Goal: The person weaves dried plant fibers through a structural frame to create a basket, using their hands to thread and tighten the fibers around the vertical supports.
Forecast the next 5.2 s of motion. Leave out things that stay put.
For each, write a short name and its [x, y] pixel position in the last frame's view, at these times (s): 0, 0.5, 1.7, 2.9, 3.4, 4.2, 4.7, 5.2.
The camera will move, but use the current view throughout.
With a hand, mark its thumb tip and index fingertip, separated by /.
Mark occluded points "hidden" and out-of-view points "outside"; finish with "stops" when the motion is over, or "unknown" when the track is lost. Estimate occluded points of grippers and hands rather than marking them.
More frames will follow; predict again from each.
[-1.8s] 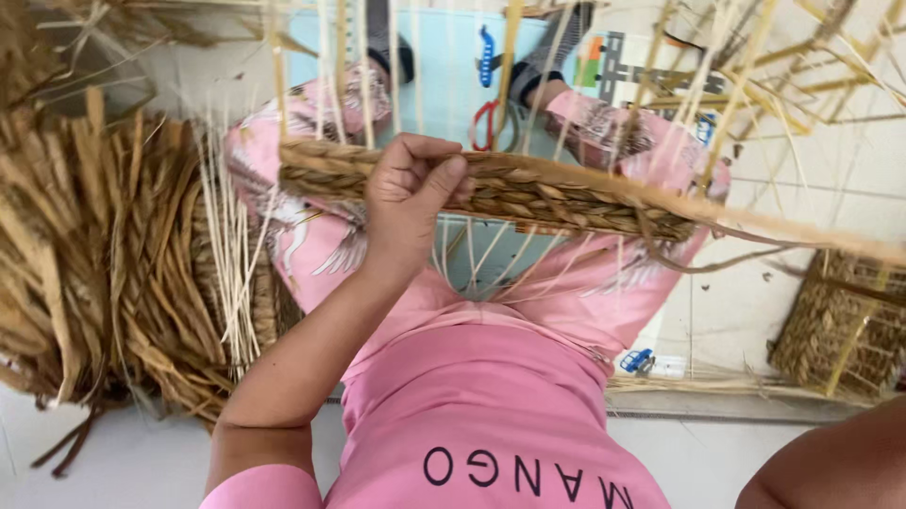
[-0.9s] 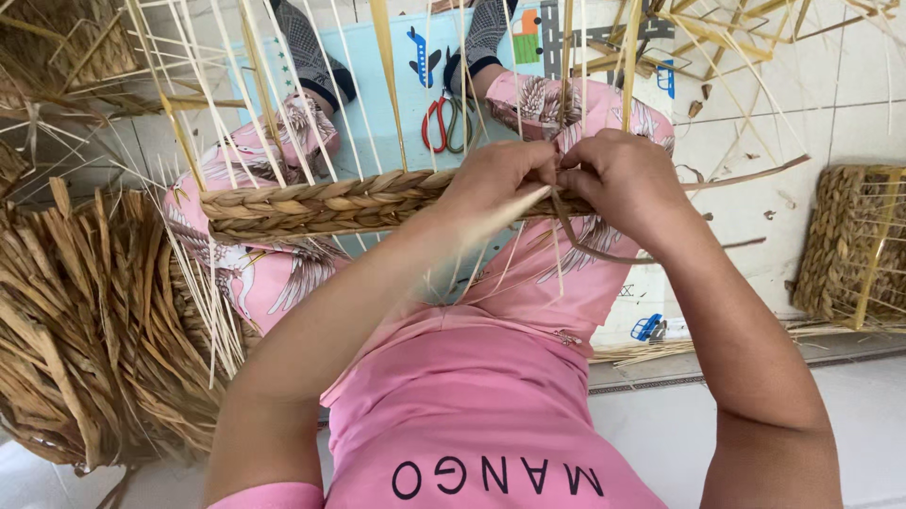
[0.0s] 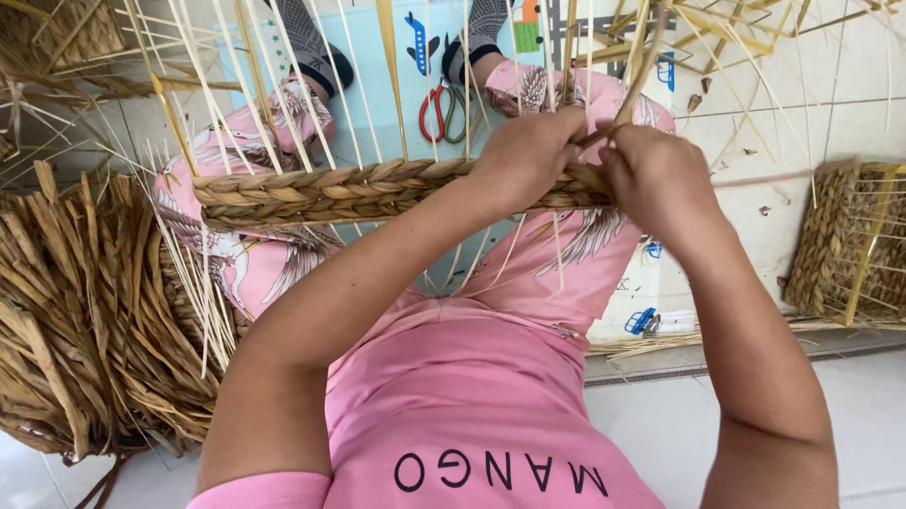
partly woven basket frame: [406, 187] [416, 183] [451, 160] [456, 168] [420, 179] [420, 179] [398, 183] [388, 187]
long dried fiber strand: [602, 134] [595, 143] [644, 145] [582, 168] [521, 205] hidden hidden hidden
long dried fiber strand: hidden hidden hidden hidden [336, 244] [556, 116] [606, 161] [565, 163]
left hand: [573, 154]/[570, 141] [574, 143]/[576, 138] [79, 231]/[70, 232] outside/[6, 252] [357, 275]/[363, 260] [411, 186]/[409, 171] [575, 144]/[559, 132] [552, 173]/[541, 162]
right hand: [600, 149]/[601, 132] [612, 148]/[610, 114] [690, 133]/[707, 109] [612, 164]/[619, 154] [438, 232]/[432, 199] [659, 136]/[711, 81] [610, 175]/[610, 154] [574, 163]/[578, 145]

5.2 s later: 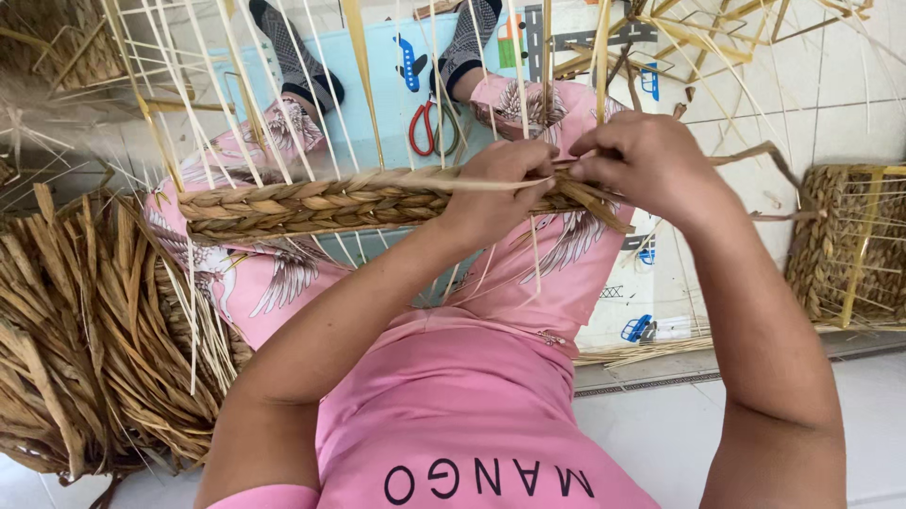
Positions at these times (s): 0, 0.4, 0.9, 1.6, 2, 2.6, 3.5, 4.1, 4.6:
long dried fiber strand: [566, 173] [564, 170] [607, 159] [602, 133] [631, 162] [619, 169] [632, 125] [622, 108] [649, 137]
left hand: [554, 182]/[542, 172] [562, 140]/[549, 130] [572, 161]/[584, 143] [572, 159]/[567, 149] [588, 154]/[584, 151] [589, 146]/[578, 132] [595, 154]/[590, 138] [593, 162]/[590, 157] [592, 159]/[592, 152]
right hand: [577, 172]/[580, 154] [573, 173]/[579, 164] [613, 160]/[638, 148] [664, 124]/[629, 157] [721, 140]/[833, 42] [638, 171]/[650, 153] [627, 143]/[629, 139] [636, 129]/[634, 125] [682, 101]/[679, 92]

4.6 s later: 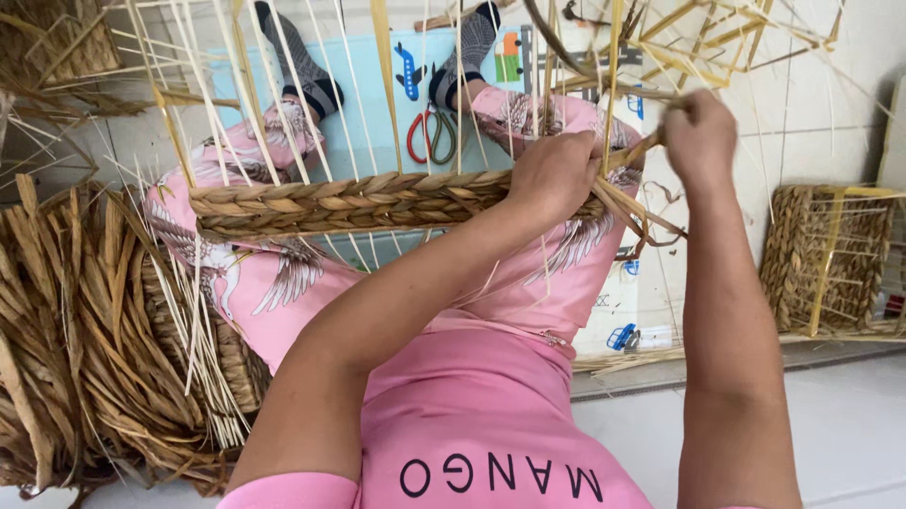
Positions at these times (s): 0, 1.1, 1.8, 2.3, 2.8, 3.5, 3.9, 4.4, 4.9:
partly woven basket frame: [403, 198] [429, 194] [429, 194] [429, 194] [429, 194] [416, 186] [418, 189] [411, 194] [408, 192]
long dried fiber strand: [648, 141] [638, 154] [638, 154] [638, 154] [652, 136] [682, 122] [672, 154] [688, 235] [662, 239]
thin pale stick: hidden hidden hidden outside [666, 58] hidden hidden hidden hidden
left hand: [595, 162]/[594, 155] [74, 240]/[73, 240] [125, 344]/[124, 338] outside [668, 73]/[662, 68] [636, 133]/[627, 112] [613, 151]/[625, 92] [600, 160]/[609, 146] [597, 120]/[583, 116]

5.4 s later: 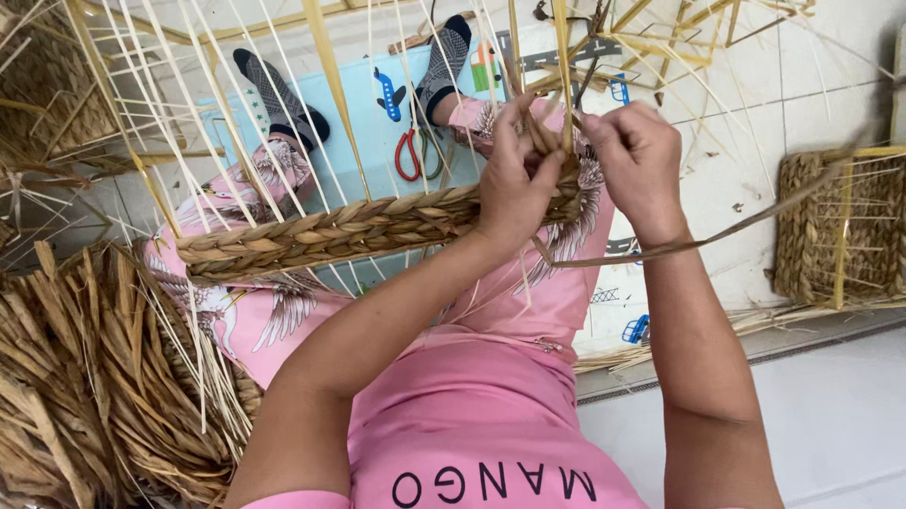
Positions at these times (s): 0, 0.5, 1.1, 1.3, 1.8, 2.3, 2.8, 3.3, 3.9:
long dried fiber strand: [665, 250] [663, 213] [661, 167] [641, 146] [633, 143] [530, 161] [375, 215] [323, 200] [449, 234]
left hand: [561, 153]/[529, 98] [562, 151]/[534, 126] [564, 212]/[569, 202] [569, 261]/[577, 246] [551, 147]/[552, 120] [515, 152]/[514, 134] [584, 202]/[545, 152] [496, 168]/[488, 162] [472, 207]/[475, 201]
right hand: [585, 126]/[593, 128] [480, 249]/[461, 205] [570, 149]/[557, 133] [563, 143]/[565, 126] [573, 152]/[573, 136] [561, 156]/[544, 142] [557, 132]/[550, 130] [538, 141]/[550, 128] [539, 149]/[549, 144]

